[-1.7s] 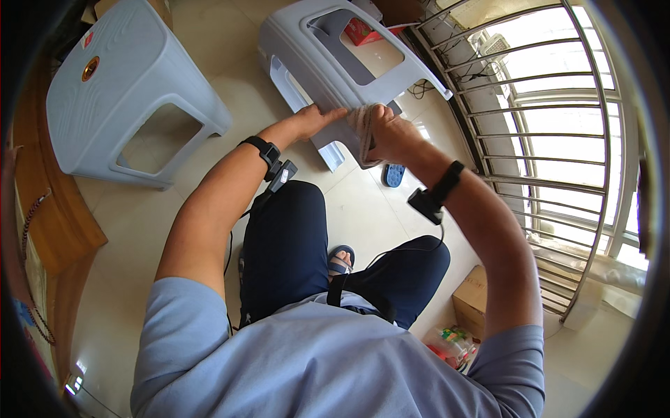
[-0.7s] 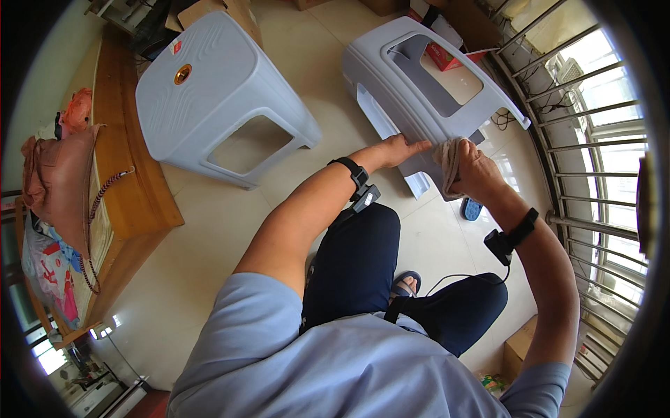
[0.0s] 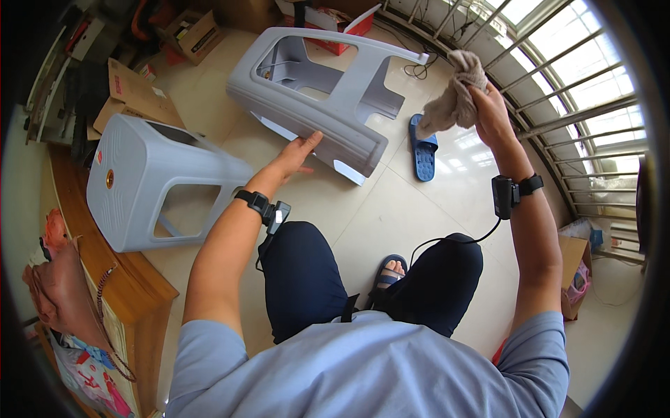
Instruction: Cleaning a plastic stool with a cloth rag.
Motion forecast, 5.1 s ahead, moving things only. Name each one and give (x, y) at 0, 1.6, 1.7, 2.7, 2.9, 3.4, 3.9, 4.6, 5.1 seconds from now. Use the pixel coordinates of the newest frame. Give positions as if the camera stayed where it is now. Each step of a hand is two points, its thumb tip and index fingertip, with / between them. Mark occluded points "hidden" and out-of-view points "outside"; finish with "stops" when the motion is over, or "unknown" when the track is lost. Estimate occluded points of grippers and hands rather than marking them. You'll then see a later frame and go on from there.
pale blue plastic stool: (312, 96) (324, 107) (326, 106) (309, 99) (314, 102) stops
beige cloth rag: (454, 94) (347, 73) (358, 69) (337, 117) (338, 129) (326, 135) (327, 128) (348, 170) (336, 156)
left hand: (321, 132)/(315, 138) (303, 104)/(302, 111) (305, 104)/(304, 111) (304, 106)/(302, 111) (303, 112)/(303, 114) (311, 110)/(310, 111) stops
right hand: (461, 84)/(455, 73) (353, 90)/(359, 79) (353, 90)/(359, 80) (341, 128)/(340, 113) (339, 144)/(335, 132) (332, 141)/(331, 128) (330, 127)/(334, 118) (351, 162)/(352, 152) (341, 151)/(344, 142)

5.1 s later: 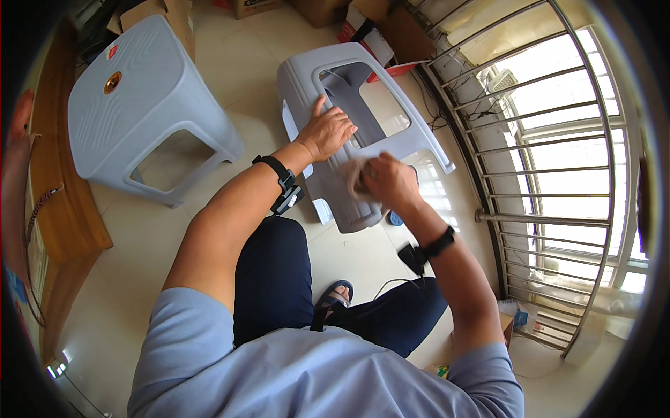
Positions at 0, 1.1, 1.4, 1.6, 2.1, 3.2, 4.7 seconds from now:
pale blue plastic stool: (356, 120) (353, 122) (356, 128) (353, 128) (353, 128) (354, 129) (362, 135)
beige cloth rag: (357, 180) (373, 212) (366, 210) (365, 191) (364, 195) (392, 171) (389, 168)
left hand: (352, 129)/(347, 130) (353, 126)/(347, 127) (355, 127)/(349, 128) (353, 125)/(347, 127) (353, 125)/(347, 127) (351, 132)/(342, 131) (348, 168)/(334, 146)
right hand: (364, 178)/(368, 171) (371, 210)/(384, 199) (367, 202)/(376, 198) (362, 184)/(372, 187) (362, 186)/(376, 190) (399, 163)/(396, 165) (400, 159)/(387, 159)

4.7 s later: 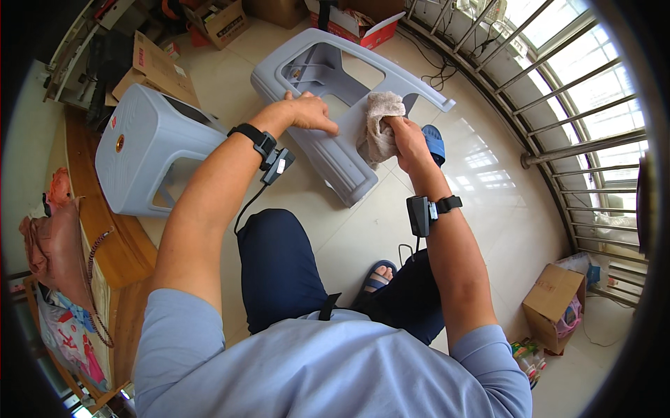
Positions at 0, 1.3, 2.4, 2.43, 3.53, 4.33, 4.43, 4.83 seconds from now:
beige cloth rag: (379, 125) (374, 123) (370, 129) (368, 131) (338, 142) (354, 169) (331, 136) (336, 191)
left hand: (333, 138)/(321, 123) (345, 167)/(336, 110) (325, 143)/(328, 113) (324, 137)/(328, 112) (315, 120)/(323, 110) (314, 119)/(323, 108) stops
right hand: (384, 112)/(377, 117) (378, 111)/(373, 117) (373, 131)/(380, 123) (372, 138)/(380, 124) (349, 144)/(352, 125) (362, 160)/(363, 145) (344, 136)/(345, 124) (346, 178)/(340, 172)

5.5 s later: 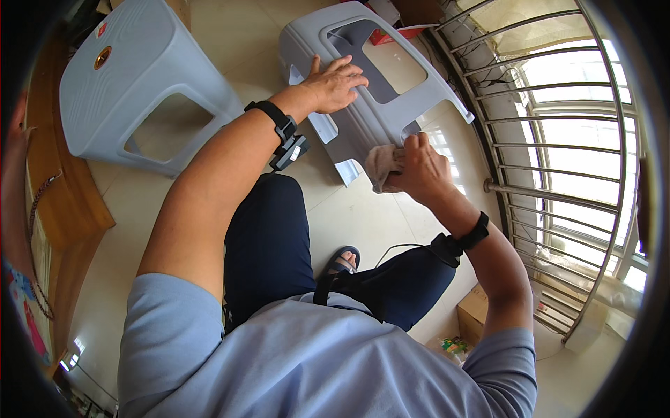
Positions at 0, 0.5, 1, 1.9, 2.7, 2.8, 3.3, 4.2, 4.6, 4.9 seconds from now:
pale blue plastic stool: (366, 86) (367, 90) (368, 92) (363, 87) (365, 90) (373, 92) (369, 97) stops
beige cloth rag: (383, 167) (388, 168) (417, 167) (411, 163) (456, 160) (448, 149) (417, 158) stops
left hand: (353, 95)/(362, 84) (352, 95)/(362, 84) (354, 94)/(364, 83) (356, 95)/(367, 79) (358, 102)/(363, 80) (373, 121)/(372, 98) (391, 182)/(378, 188) (395, 177)/(381, 188) stops
right hand: (391, 180)/(411, 150) (380, 184)/(411, 160) (411, 170)/(421, 158) (402, 171)/(432, 151) (468, 154)/(462, 146) (449, 149)/(444, 144) (422, 153)/(411, 146) stops

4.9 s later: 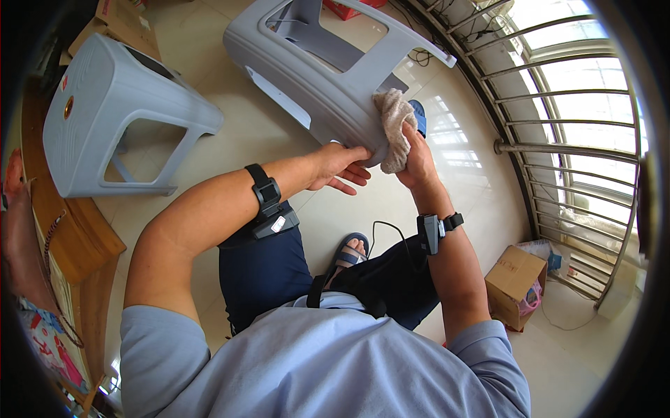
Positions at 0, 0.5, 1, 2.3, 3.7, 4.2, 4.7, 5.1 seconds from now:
pale blue plastic stool: (330, 71) (332, 71) (332, 71) (309, 60) (301, 55) (302, 56) (313, 63) (310, 65)
beige cloth rag: (396, 125) (397, 126) (397, 124) (468, 85) (344, 112) (350, 115) (394, 132) (323, 114)
left hand: (375, 150)/(369, 165) (376, 150)/(370, 164) (372, 149)/(370, 165) (236, 103)/(244, 131) (327, 88)/(336, 104) (331, 86)/(335, 102) (324, 89)/(324, 102) (311, 113)/(312, 120)
right hand: (403, 119)/(387, 114) (404, 120)/(387, 114) (403, 120)/(392, 112) (494, 74)/(482, 64) (360, 128)/(369, 106) (364, 141)/(374, 120) (394, 140)/(395, 131) (330, 132)/(346, 107)

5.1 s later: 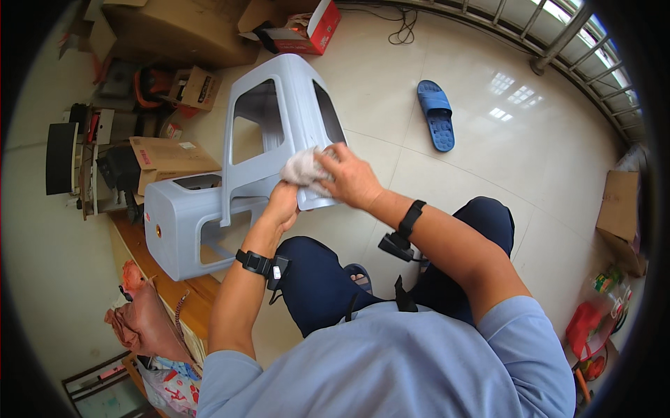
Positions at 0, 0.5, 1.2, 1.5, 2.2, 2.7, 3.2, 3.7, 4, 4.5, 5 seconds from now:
pale blue plastic stool: (283, 136) (291, 143) (307, 125) (313, 124) (308, 129) (299, 130) (299, 138) (303, 144) (297, 152) (301, 145) (297, 146)
beige cloth rag: (307, 168) (303, 175) (304, 170) (338, 110) (335, 91) (295, 163) (239, 143) (246, 143) (249, 156) (257, 125) (244, 166)
left hand: (304, 169)/(314, 170) (307, 186)/(305, 180) (328, 192)/(305, 173) (329, 188)/(304, 172) (328, 193)/(296, 184) (320, 200)/(297, 188) (330, 209)/(301, 196) (333, 212)/(305, 201) (336, 222)/(307, 210) (335, 217)/(306, 204) (334, 219)/(307, 210)
right hand: (321, 177)/(322, 151) (298, 199)/(303, 178) (318, 179)/(316, 169) (335, 131)/(336, 124) (333, 110)/(335, 102) (293, 182)/(286, 171) (246, 139)/(247, 134) (255, 145)/(254, 136) (256, 157)/(258, 143) (255, 137)/(258, 123) (252, 165)/(249, 154)

